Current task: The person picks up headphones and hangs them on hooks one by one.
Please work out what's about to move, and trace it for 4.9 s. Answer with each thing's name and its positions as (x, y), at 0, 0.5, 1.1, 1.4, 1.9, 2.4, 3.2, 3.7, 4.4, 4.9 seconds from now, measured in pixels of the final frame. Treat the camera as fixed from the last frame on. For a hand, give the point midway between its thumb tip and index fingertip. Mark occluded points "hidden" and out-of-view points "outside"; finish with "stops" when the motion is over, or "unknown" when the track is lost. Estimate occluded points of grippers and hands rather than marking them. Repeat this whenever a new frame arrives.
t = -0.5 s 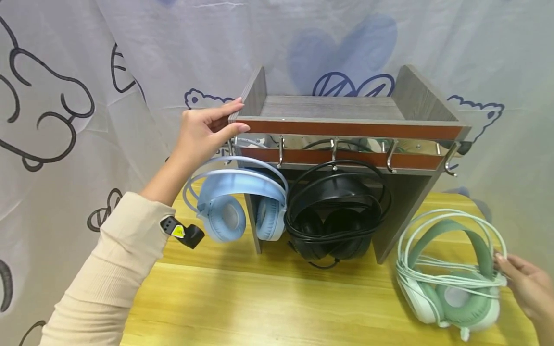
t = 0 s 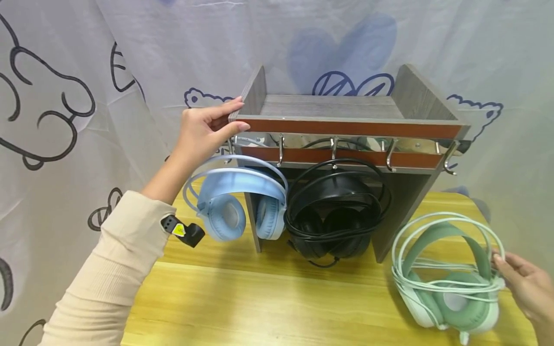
mint green headphones: (448, 277) (449, 273) (453, 264) (451, 262) (448, 258) (446, 256) (450, 246) (453, 234) (452, 231) (449, 226)
right hand: (479, 251) (484, 253) (493, 249) (493, 246) (493, 241) (490, 236) (495, 227) (496, 216) (491, 211) (483, 205)

